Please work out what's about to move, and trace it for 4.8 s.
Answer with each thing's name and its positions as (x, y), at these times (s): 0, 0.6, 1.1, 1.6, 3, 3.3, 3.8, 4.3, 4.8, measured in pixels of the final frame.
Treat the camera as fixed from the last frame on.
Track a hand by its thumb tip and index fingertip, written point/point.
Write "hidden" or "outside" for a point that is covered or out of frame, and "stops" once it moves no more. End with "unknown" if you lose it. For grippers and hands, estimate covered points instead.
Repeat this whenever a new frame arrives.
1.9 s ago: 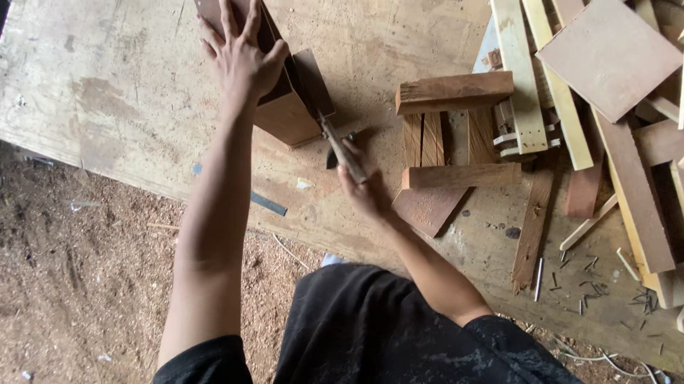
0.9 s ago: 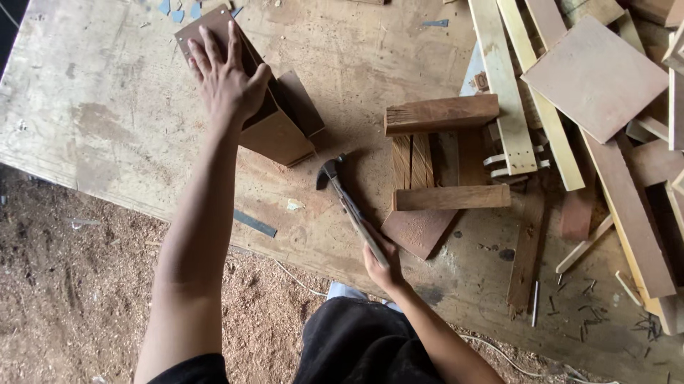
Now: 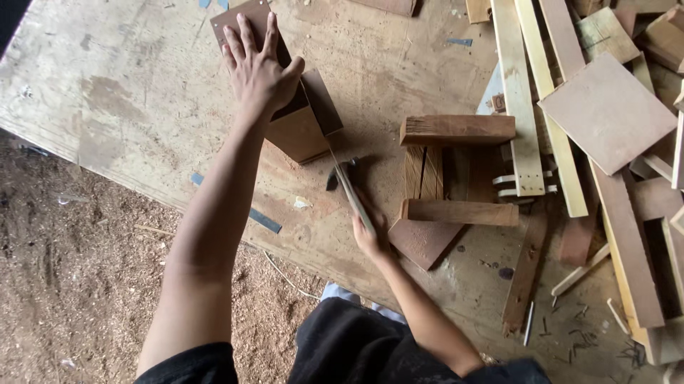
wooden box with divider: (280, 90) (278, 92) (280, 85) (286, 85) (286, 78) (255, 90) (262, 79) (274, 73) (276, 73)
hand saw with wooden handle: (332, 155) (339, 182) (338, 165) (336, 160) (325, 135) (334, 204) (335, 202) (331, 166) (327, 148)
left hand: (298, 60)/(267, 10) (296, 60)/(263, 14) (298, 60)/(244, 19) (300, 56)/(246, 15) (302, 57)/(257, 7) (254, 65)/(209, 16) (273, 53)/(222, 3) (288, 46)/(239, 1) (290, 46)/outside
right hand: (355, 209)/(354, 192) (370, 240)/(369, 223) (367, 229)/(367, 212) (360, 210)/(356, 192) (338, 189)/(337, 182) (352, 231)/(354, 226) (343, 236)/(344, 224) (352, 223)/(351, 207) (342, 192)/(341, 174)

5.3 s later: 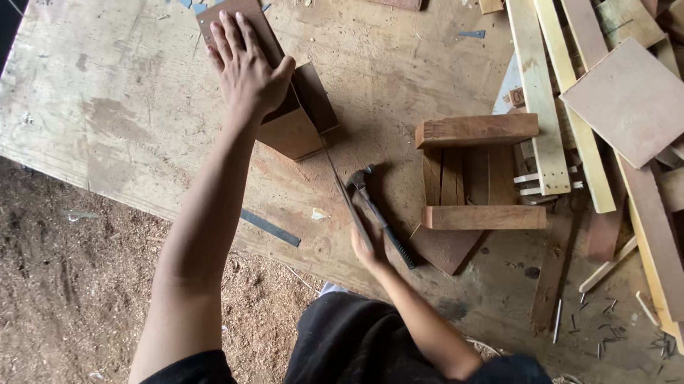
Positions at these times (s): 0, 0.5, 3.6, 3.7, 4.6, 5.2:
wooden box with divider: (271, 85) (274, 86) hidden (228, 62) (251, 12) (264, 17)
hand saw with wooden handle: (336, 176) (339, 181) (313, 119) (320, 141) (299, 64) (310, 71)
right hand: (355, 221)/(355, 205) (363, 224)/(360, 209) (356, 180)/(353, 161) (355, 187)/(349, 166) (323, 117)/(325, 135) (331, 125)/(328, 125)

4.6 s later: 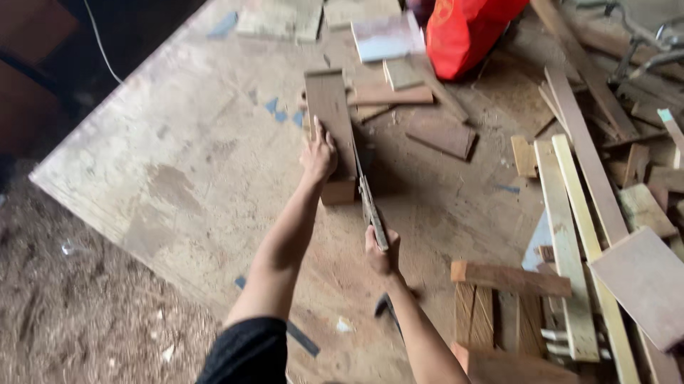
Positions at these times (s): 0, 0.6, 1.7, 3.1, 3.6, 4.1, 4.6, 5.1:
wooden box with divider: (331, 130) (342, 137) (340, 134) (370, 163) (376, 207) (380, 212) (375, 212) (378, 236)
hand saw with wooden handle: (363, 181) (372, 191) (377, 232) (398, 221) (413, 283) (415, 328) (438, 353) outside
left hand: (332, 137)/(318, 120) (338, 140)/(322, 120) (345, 136)/(333, 115) (371, 179)/(356, 156) (386, 232)/(376, 204) (391, 230)/(378, 204) (396, 230)/(376, 200) (407, 224)/(363, 181)
right hand: (371, 229)/(369, 245) (379, 240)/(376, 238) (389, 278)/(392, 262) (412, 278)/(411, 262) (430, 366)/(432, 341) outside outside outside

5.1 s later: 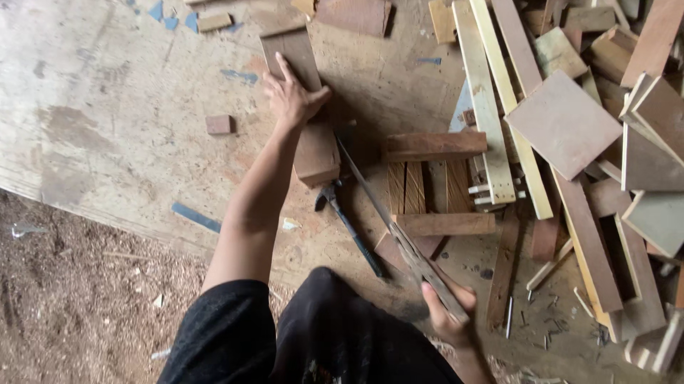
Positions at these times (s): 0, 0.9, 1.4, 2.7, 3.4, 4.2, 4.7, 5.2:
wooden box with divider: (306, 109) (275, 104) (276, 113) (267, 143) (260, 143) (254, 144) (258, 153) (243, 140)
hand saw with wooden handle: (389, 222) (298, 116) (334, 71) (357, 133) stops
grey rectangular wood offcut: hidden hidden hidden (305, 160) (279, 153) (343, 157) (346, 98) (346, 98)
left hand: (330, 88)/(274, 50) (255, 105)/(247, 75) (284, 94)/(231, 83) (280, 173)/(281, 162) (275, 152)/(267, 169) (324, 161)/(327, 167) (205, 127)/(175, 120) (165, 141)/(164, 121)
right hand: (427, 282)/(429, 262) (328, 171)/(327, 147) (354, 126)/(353, 107) (327, 206)/(332, 167) (308, 206)/(314, 174) (358, 158)/(354, 159) (331, 158)/(355, 150) (312, 174)/(322, 156)

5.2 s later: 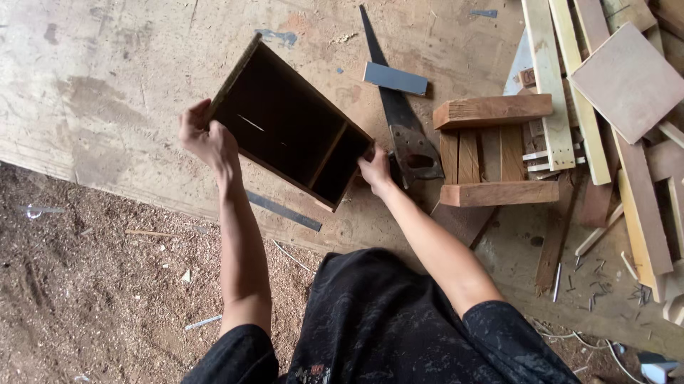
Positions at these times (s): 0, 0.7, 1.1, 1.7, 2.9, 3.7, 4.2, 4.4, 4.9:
wooden box with divider: (291, 123) (312, 143) (307, 150) (306, 147) (308, 140) (306, 147) (270, 168) (249, 171) (236, 163)
hand saw with wooden handle: (395, 107) (387, 109) (393, 111) (349, 156) (340, 167) (342, 181) (387, 152) (386, 147) (386, 146)
left hand: (211, 126)/(211, 104) (343, 197)/(330, 152) (333, 159)/(271, 119) (330, 126)/(257, 97) (327, 130)/(270, 98) (323, 135)/(266, 104) (262, 175)/(187, 148) (216, 197)/(143, 165) (157, 124)/(150, 125)
right hand: (357, 156)/(365, 137) (389, 183)/(406, 154) (409, 160)/(408, 142) (397, 204)/(391, 189) (388, 211)/(378, 195) (380, 211)/(373, 210) (427, 207)/(414, 191) (433, 210)/(420, 191) (423, 215)/(424, 189)

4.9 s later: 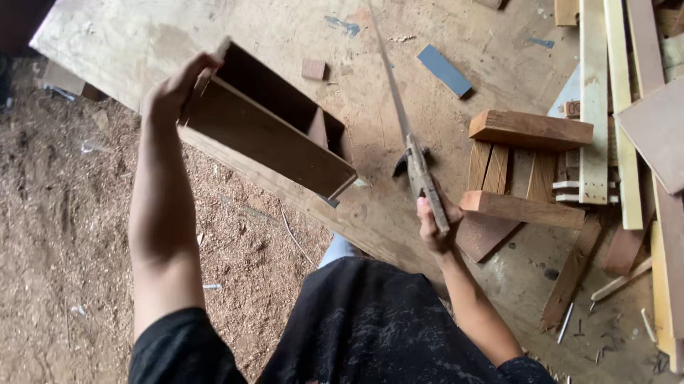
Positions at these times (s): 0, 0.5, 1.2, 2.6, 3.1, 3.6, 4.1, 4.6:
wooden box with divider: (267, 123) (283, 112) (285, 87) (289, 83) (284, 82) (296, 84) (298, 77) (299, 77)
hand saw with wooden handle: (408, 137) (355, 142) (366, 138) (360, 132) (350, 126) (359, 149) (362, 158) (350, 124)
left hand: (209, 69)/(206, 74) (265, 52)/(223, 23) (291, 84)/(260, 72) (291, 82)/(262, 67) (290, 83)/(264, 65) (303, 91)/(282, 69) (314, 91)/(289, 70) (319, 93)/(294, 73)
right hand: (426, 199)/(432, 173) (377, 197)/(382, 178) (394, 192)/(391, 170) (402, 181)/(396, 160) (387, 169)/(378, 158) (393, 207)/(388, 188) (390, 203)/(384, 184) (375, 173)/(371, 153)

